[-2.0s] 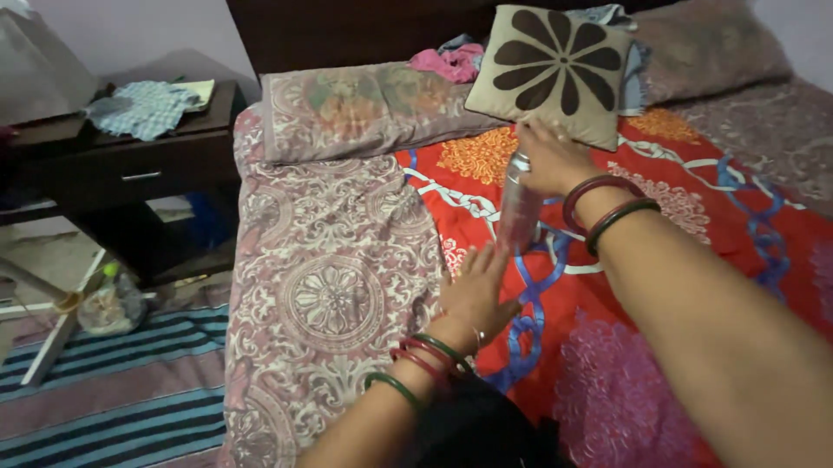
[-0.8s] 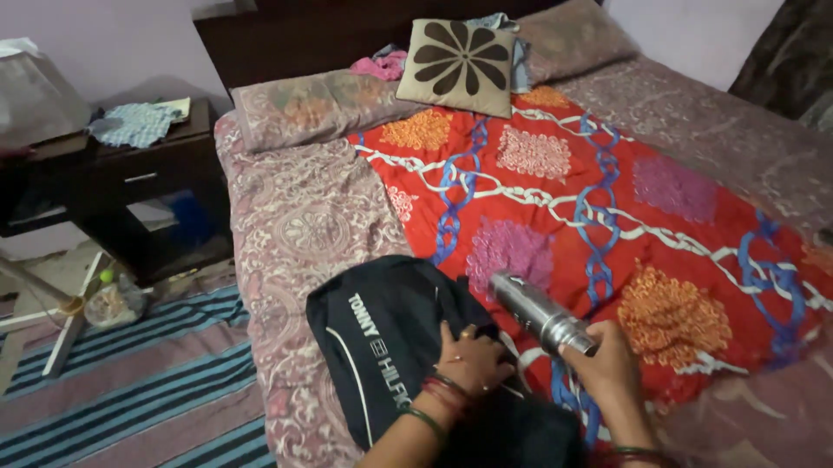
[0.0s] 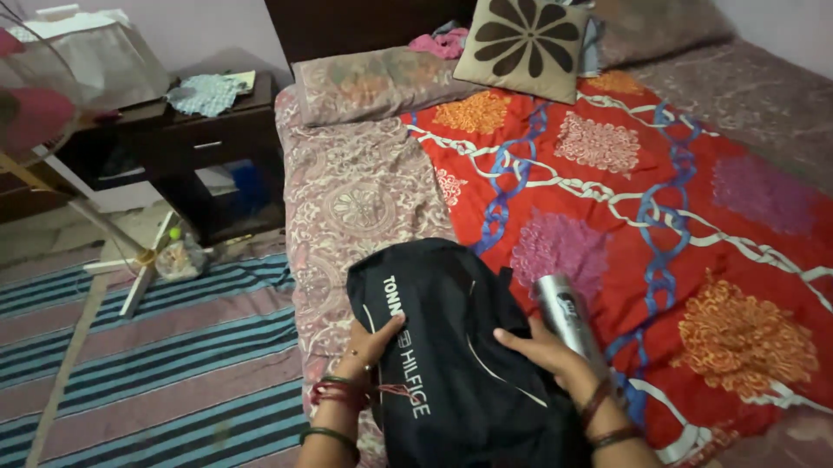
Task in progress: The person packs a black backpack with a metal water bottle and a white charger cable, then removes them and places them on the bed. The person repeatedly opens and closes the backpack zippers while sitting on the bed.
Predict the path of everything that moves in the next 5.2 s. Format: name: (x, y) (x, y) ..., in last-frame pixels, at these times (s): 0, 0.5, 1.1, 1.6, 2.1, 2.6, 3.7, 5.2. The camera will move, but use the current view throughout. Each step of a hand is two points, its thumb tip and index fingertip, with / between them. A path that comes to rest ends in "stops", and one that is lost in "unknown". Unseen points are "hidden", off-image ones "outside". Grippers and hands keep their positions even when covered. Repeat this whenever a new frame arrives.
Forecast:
black Tonny Hilfige backpack: (445, 358) (423, 333) (422, 345) (422, 345) (416, 340) (419, 331) stops
steel water bottle: (573, 331) (573, 331) (587, 360) (612, 374) (589, 392) (598, 368) (582, 347) (554, 350)
left hand: (400, 315)/(387, 303) (384, 284)/(347, 259) (432, 287)/(427, 260) (490, 322)/(490, 315) (491, 306)/(502, 297) (505, 294)/(496, 286) (520, 295)/(516, 291) (523, 315)/(530, 302)
right hand: (495, 332)/(511, 319) (472, 313)/(495, 296) (573, 382)/(635, 342) (562, 354)/(588, 340) (531, 392)/(556, 361) (510, 405)/(558, 350) (498, 401)/(536, 337) (525, 371)/(533, 339)

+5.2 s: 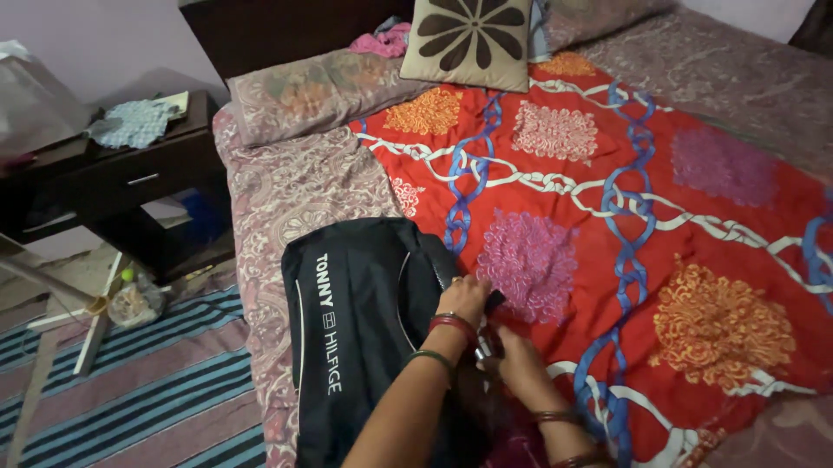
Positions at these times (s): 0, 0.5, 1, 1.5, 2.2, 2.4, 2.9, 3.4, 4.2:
black Tonny Hilfige backpack: (367, 331) (393, 352) (390, 342) (356, 333) (265, 258) (291, 274) (322, 296) (275, 234) (306, 198)
steel water bottle: (479, 335) (480, 317) (487, 319) (429, 315) hidden hidden hidden hidden hidden
left hand: (478, 304)/(484, 290) (389, 346)/(358, 313) (370, 402)/(299, 377) (312, 365)/(309, 360) (208, 229)/(207, 210) (244, 253)/(247, 234) (258, 290)/(255, 270) (227, 172)/(227, 163) (281, 179)/(267, 139)
right hand: (483, 362)/(489, 328) (453, 372)/(479, 345) (438, 389)/(459, 382) (410, 357)/(423, 335) (339, 230)/(348, 225) (360, 255)/(373, 257) (405, 284)/(426, 294) (382, 179)/(391, 185) (378, 175)/(408, 160)

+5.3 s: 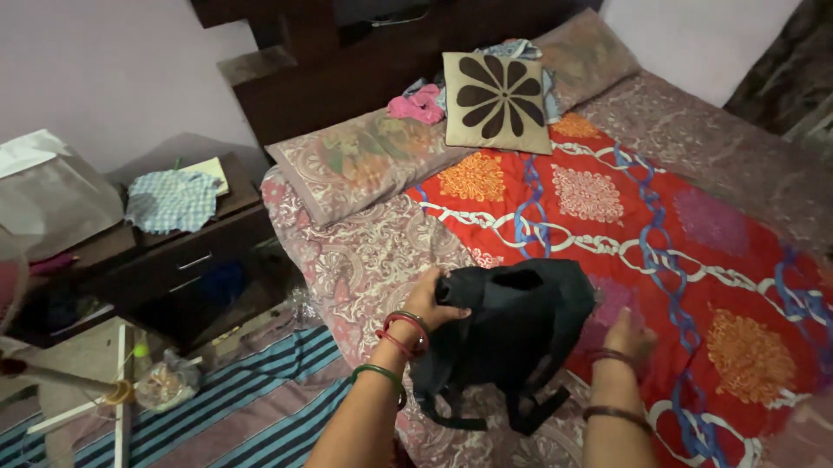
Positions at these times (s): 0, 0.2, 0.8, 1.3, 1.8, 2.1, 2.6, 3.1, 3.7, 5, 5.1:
black Tonny Hilfige backpack: (505, 328) (510, 335) (508, 331) (498, 339) (503, 348) (504, 362) (434, 312) (292, 220) (206, 195) (195, 222) (191, 216)
steel water bottle: hidden hidden hidden hidden hidden hidden (509, 304) (369, 209) (285, 190) (260, 211) (256, 205)
left hand: (467, 315)/(447, 275) (468, 326)/(457, 287) (427, 273)/(440, 295) (397, 317)/(429, 337) (413, 307)/(420, 334) (428, 329)/(434, 346) (373, 298)/(360, 282) (218, 215)/(198, 192) (134, 193)/(121, 178) (142, 226)/(127, 216) (125, 215)/(117, 200)
right hand: (630, 302)/(621, 309) (610, 294)/(581, 297) (565, 295)/(551, 292) (558, 304)/(544, 305) (565, 325)/(550, 327) (564, 344)/(548, 346) (514, 282)/(498, 287) (358, 176)/(344, 185) (279, 164)/(266, 180) (239, 176)/(241, 178) (240, 178)/(244, 177)

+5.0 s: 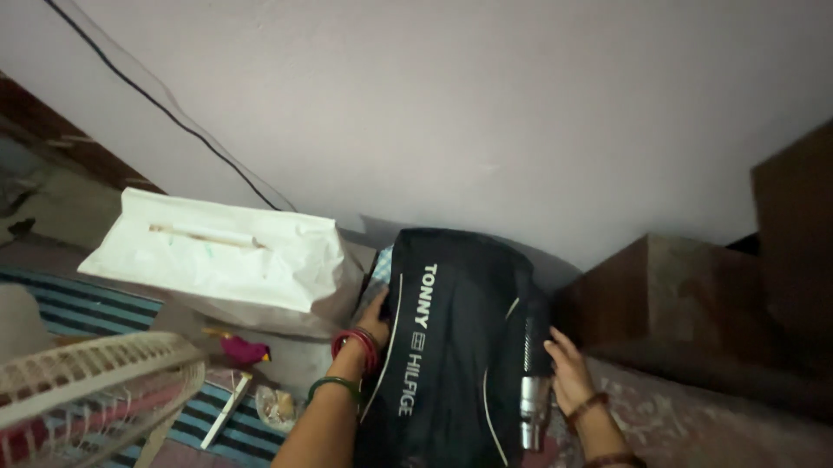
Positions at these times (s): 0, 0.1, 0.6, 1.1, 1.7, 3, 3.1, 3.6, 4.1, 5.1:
black Tonny Hilfige backpack: (452, 348) (453, 348) (483, 382) (501, 389) (501, 389) (501, 389) (501, 389) (470, 375) (483, 375) (482, 381)
steel water bottle: (534, 387) (536, 385) (554, 397) (581, 415) (581, 415) (581, 415) (581, 415) (543, 411) (556, 418) (554, 426)
left hand: (396, 317)/(391, 287) (388, 313)/(392, 283) (435, 388)/(414, 342) outside/(444, 444) outside (461, 402)/(430, 362) (454, 393)/(422, 356) (445, 376)/(387, 352) (444, 382)/(405, 367) (434, 389)/(404, 375)
right hand: (548, 345)/(546, 330) (547, 346)/(550, 330) (564, 391)/(581, 362) outside outside (552, 429)/(583, 399) (547, 420)/(576, 391) (537, 393)/(569, 369) (548, 384)/(568, 380) (550, 393)/(548, 395)

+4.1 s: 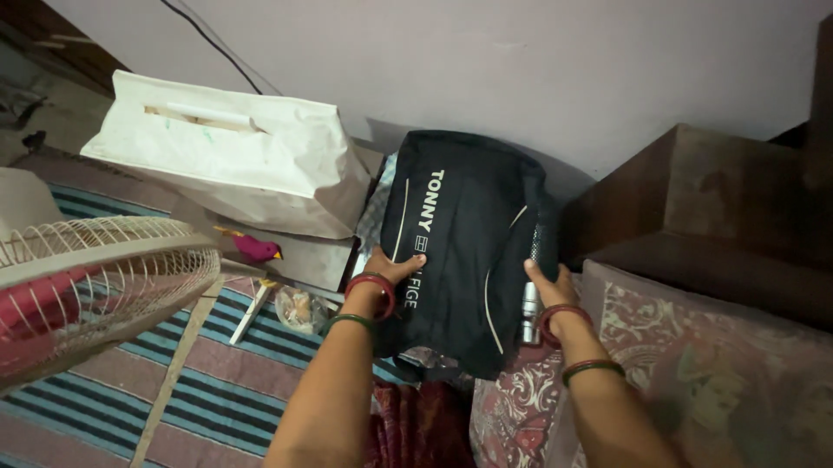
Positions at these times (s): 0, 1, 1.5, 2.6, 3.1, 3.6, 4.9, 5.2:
black Tonny Hilfige backpack: (462, 254) (460, 259) (449, 260) (480, 343) outside outside outside outside
steel water bottle: (532, 294) (529, 301) (521, 302) (571, 393) outside outside outside outside
left hand: (423, 261)/(387, 249) (412, 268)/(386, 257) (399, 269)/(374, 261) (406, 325)/(381, 295) outside outside outside outside
right hand: (528, 263)/(551, 262) (529, 272)/(529, 275) (522, 274)/(523, 274) (579, 341)/(572, 339) outside outside outside outside

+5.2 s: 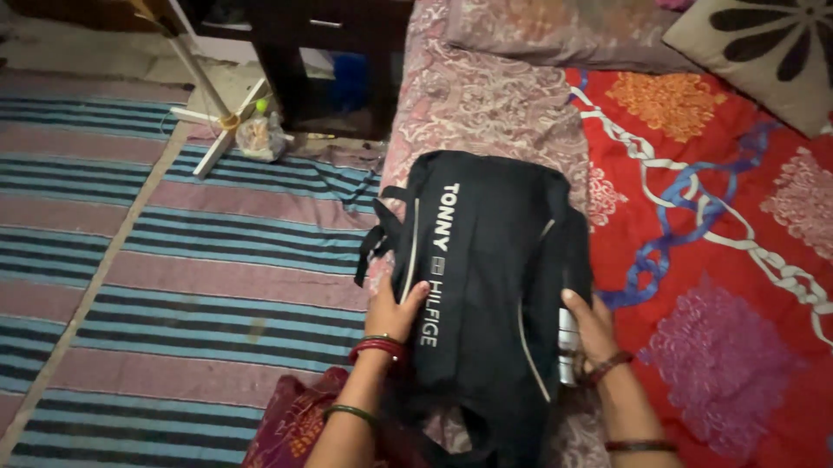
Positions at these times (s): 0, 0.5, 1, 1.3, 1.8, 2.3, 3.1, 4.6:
black Tonny Hilfige backpack: (484, 294) (481, 301) (484, 297) (489, 295) (485, 314) (483, 306) (480, 312) (486, 343)
steel water bottle: (569, 325) (572, 322) (567, 323) (573, 324) (570, 334) (582, 337) (594, 373) (800, 383)
left hand: (427, 284)/(392, 269) (425, 291)/(391, 277) (422, 293)/(389, 283) (429, 298)/(399, 297) (428, 309)/(391, 282) (422, 310)/(395, 305) (413, 346)/(392, 331) (526, 379)/(510, 324)
right hand: (568, 294)/(562, 287) (567, 289)/(562, 297) (564, 290)/(563, 291) (569, 287)/(568, 290) (569, 295)/(567, 295) (571, 331)/(574, 329) (589, 394)/(597, 381) (832, 335)/outside

